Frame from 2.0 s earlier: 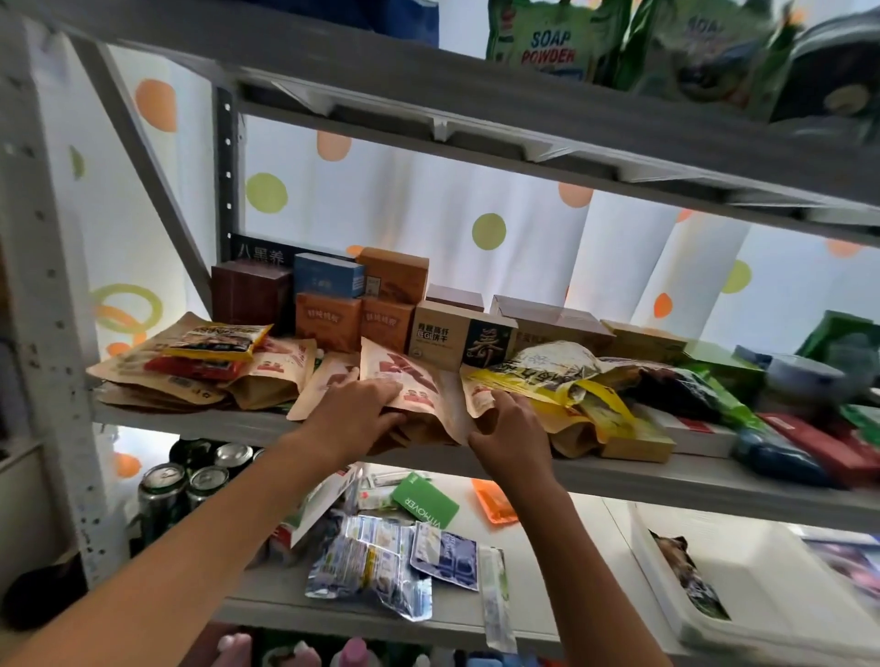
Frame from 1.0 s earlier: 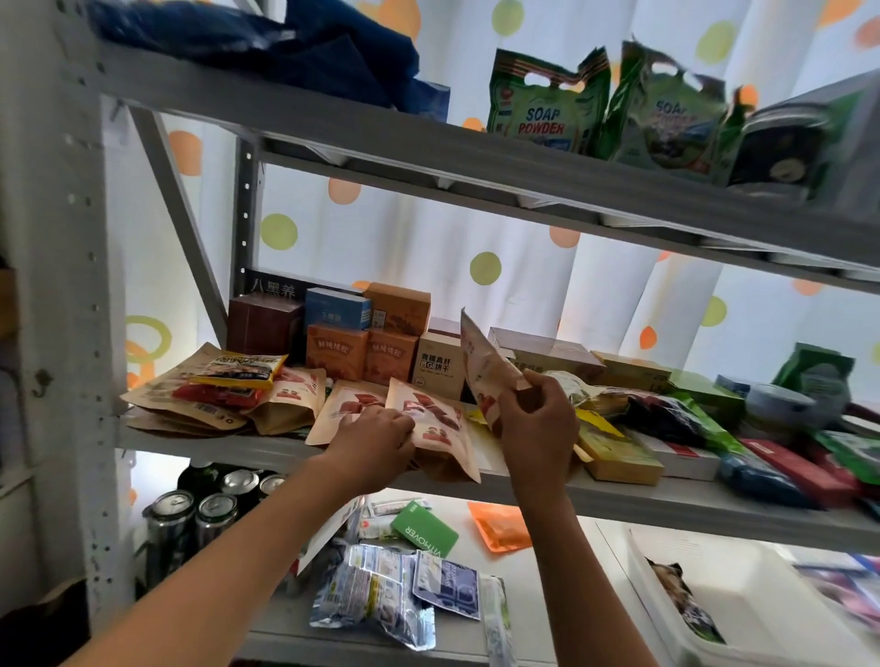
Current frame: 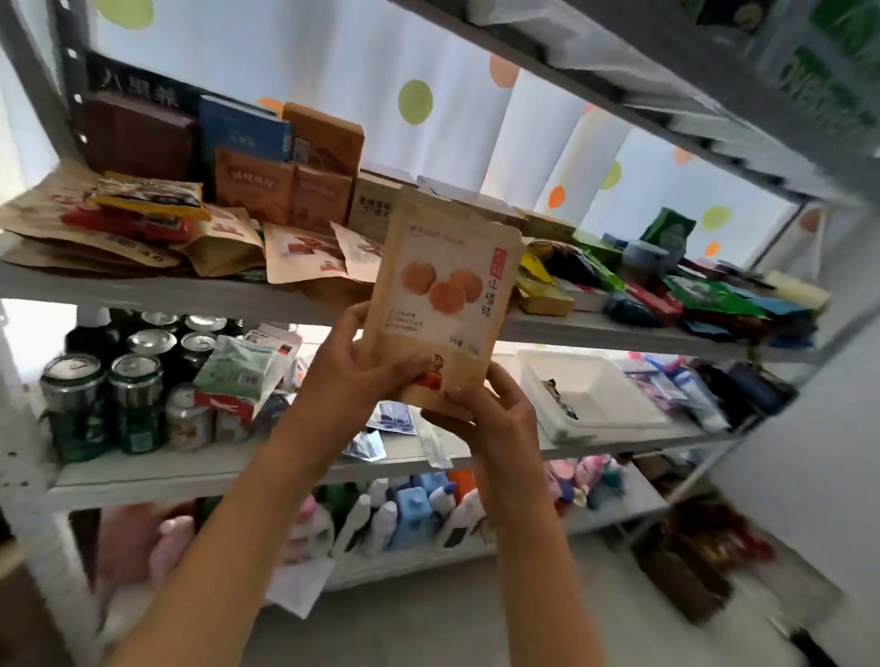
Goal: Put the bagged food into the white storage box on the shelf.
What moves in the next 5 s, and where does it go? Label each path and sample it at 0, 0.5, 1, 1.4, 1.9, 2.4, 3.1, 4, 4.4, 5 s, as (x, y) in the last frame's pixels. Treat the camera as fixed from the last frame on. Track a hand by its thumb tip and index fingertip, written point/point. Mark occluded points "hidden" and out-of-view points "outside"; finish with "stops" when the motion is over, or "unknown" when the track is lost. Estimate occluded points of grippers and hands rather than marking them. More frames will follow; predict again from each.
kraft pouch with orange hawthorn balls picture: (440, 303) (531, 404) (690, 537) (780, 627) (785, 648) outside outside (485, 385) (459, 321) (437, 285)
left hand: (438, 363)/(395, 309) (577, 510)/(513, 414) outside/(719, 605) outside outside outside outside (563, 464)/(507, 374) (507, 348)/(484, 297) (443, 279)/(435, 282)
right hand: (447, 382)/(454, 354) (563, 476)/(548, 445) (771, 662)/(730, 594) outside outside outside outside (537, 391)/(542, 378) (507, 314)/(499, 329) (508, 273)/(501, 274)

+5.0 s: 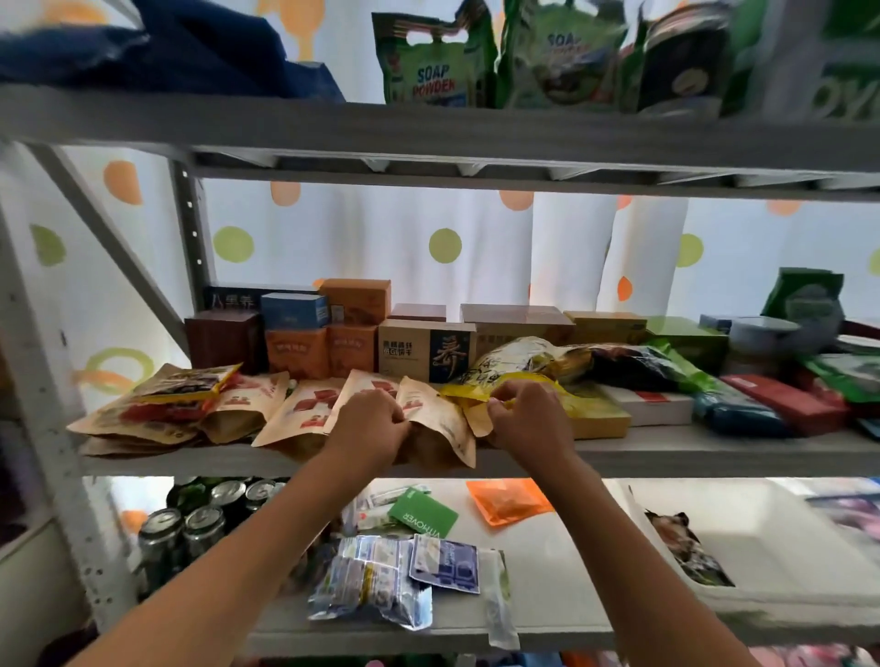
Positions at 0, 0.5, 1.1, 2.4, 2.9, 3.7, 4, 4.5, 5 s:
yellow corn silk tea bag: (516, 369) (505, 364) (494, 343) (482, 371) (531, 468) (630, 639) outside outside outside
left hand: (410, 419)/(407, 422) (417, 412)/(422, 409) (423, 413)/(423, 407) (410, 382)/(379, 351) (472, 506)/(434, 467) outside outside outside outside
right hand: (491, 401)/(489, 402) (514, 386)/(506, 358) (516, 346)/(504, 345) (514, 316)/(504, 313) (596, 453)/(635, 449) (676, 636)/(669, 628) outside outside outside

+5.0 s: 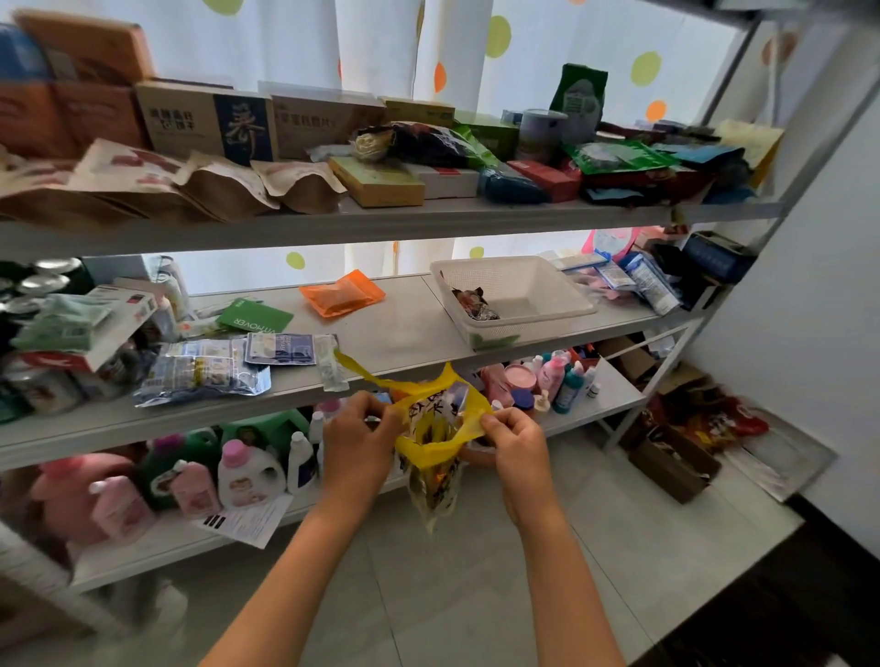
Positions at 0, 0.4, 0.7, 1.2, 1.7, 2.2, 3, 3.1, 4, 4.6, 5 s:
yellow corn silk tea bag: (429, 437) (424, 428) (428, 444) (423, 476) (461, 474) (477, 468) (571, 438) (573, 427) (546, 328) (515, 303) (506, 315)
left hand: (397, 412)/(394, 427) (400, 412)/(398, 428) (413, 428)/(414, 436) (404, 429)/(405, 439) (453, 431)/(446, 424) (493, 421)/(474, 436) (568, 385)/(530, 389) (566, 374)/(539, 381) (559, 309)/(537, 301) (539, 291)/(509, 284) (523, 316)/(509, 304)
right hand: (481, 415)/(474, 425) (476, 418)/(471, 428) (475, 415)/(473, 415) (476, 440)/(472, 432) (484, 416)/(475, 415) (496, 412)/(489, 408) (638, 378)/(634, 371) (637, 367)/(635, 360) (585, 288)/(582, 293) (537, 286)/(541, 282) (527, 308)/(528, 315)

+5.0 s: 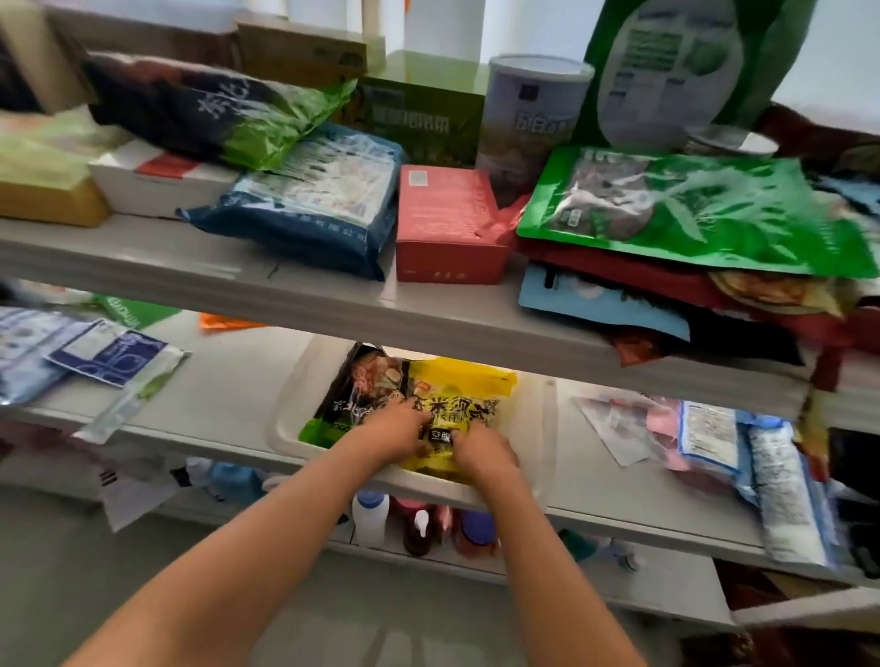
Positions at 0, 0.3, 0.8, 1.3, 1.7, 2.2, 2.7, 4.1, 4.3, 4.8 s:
yellow corn silk tea bag: (457, 413) (451, 410) (426, 407) stops
left hand: (429, 443)/(432, 409) (406, 447)/(405, 405) outside outside outside outside outside outside unknown
right hand: (454, 430)/(467, 436) (435, 432)/(452, 419) outside outside outside outside outside outside unknown

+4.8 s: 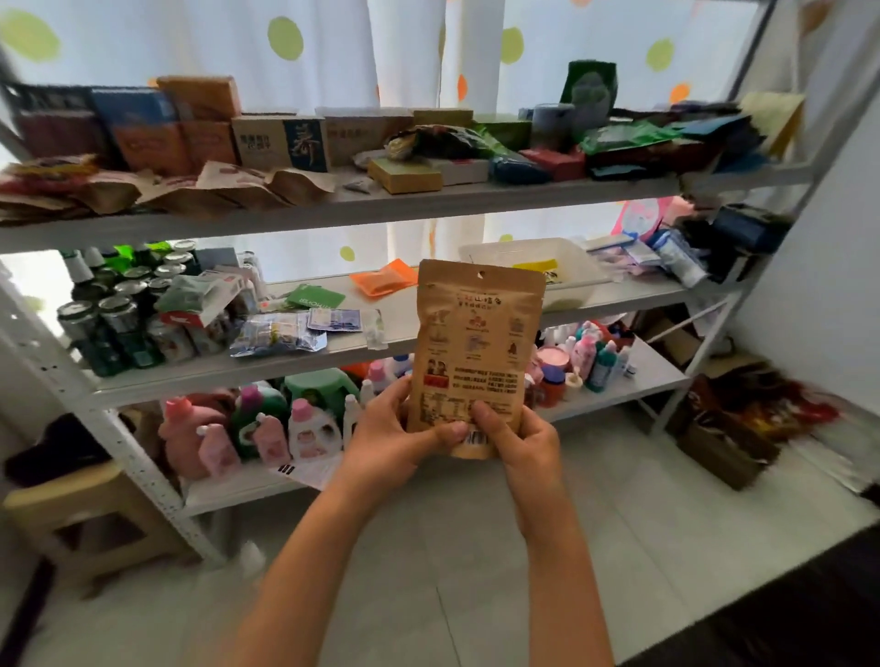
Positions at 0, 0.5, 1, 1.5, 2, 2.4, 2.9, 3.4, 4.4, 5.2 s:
kraft pouch with hawthorn strips picture: (472, 358) (581, 410) (599, 424) (541, 346) (391, 218) (337, 162) (326, 162) (323, 169) stops
yellow-green vegetable powder box: (404, 175) (404, 175) (404, 175) (404, 175) (404, 175) (404, 175) (404, 175) (400, 167) (381, 116) (408, 186)
left hand: (469, 431)/(449, 379) (608, 464)/(580, 411) (633, 475)/(609, 441) (545, 398)/(519, 364) (390, 241)/(365, 225) (339, 174)/(316, 153) (338, 155)/(312, 146) (337, 164)/(337, 159) (372, 143)/(370, 131) (397, 210)/(360, 172)
right hand: (477, 411)/(475, 388) (642, 463)/(598, 435) (646, 520)/(678, 462) (549, 403)/(578, 373) (396, 245)/(428, 226) (347, 172)/(364, 168) (389, 162)/(414, 149) (380, 173)/(403, 168) (410, 99)/(413, 114) (447, 214)/(441, 203)

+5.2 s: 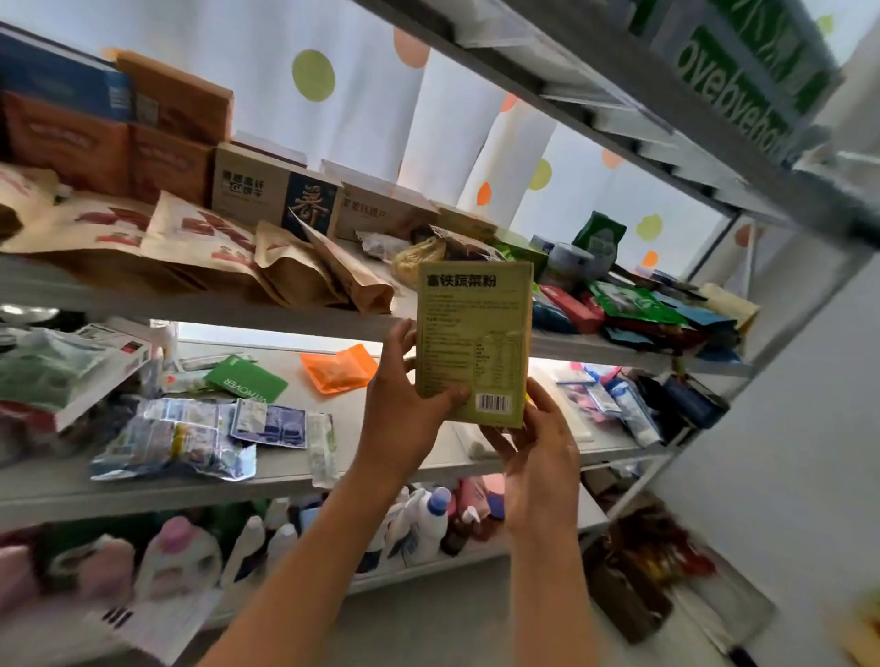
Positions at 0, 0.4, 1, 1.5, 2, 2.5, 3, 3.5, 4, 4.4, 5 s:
yellow-green vegetable powder box: (473, 342) (564, 483) outside outside outside outside outside (566, 520) (521, 383) (474, 294) (414, 255)
left hand: (468, 387)/(425, 316) (564, 535)/(515, 453) outside outside outside outside outside (526, 517)/(519, 511) (515, 407)/(493, 359) (471, 302)/(449, 266) (413, 240)/(393, 224)
right hand: (528, 406)/(517, 382) (625, 530)/(603, 521) outside outside outside outside outside (606, 547)/(606, 527) (551, 407)/(550, 400) (492, 320)/(487, 307) (437, 267)/(431, 245)

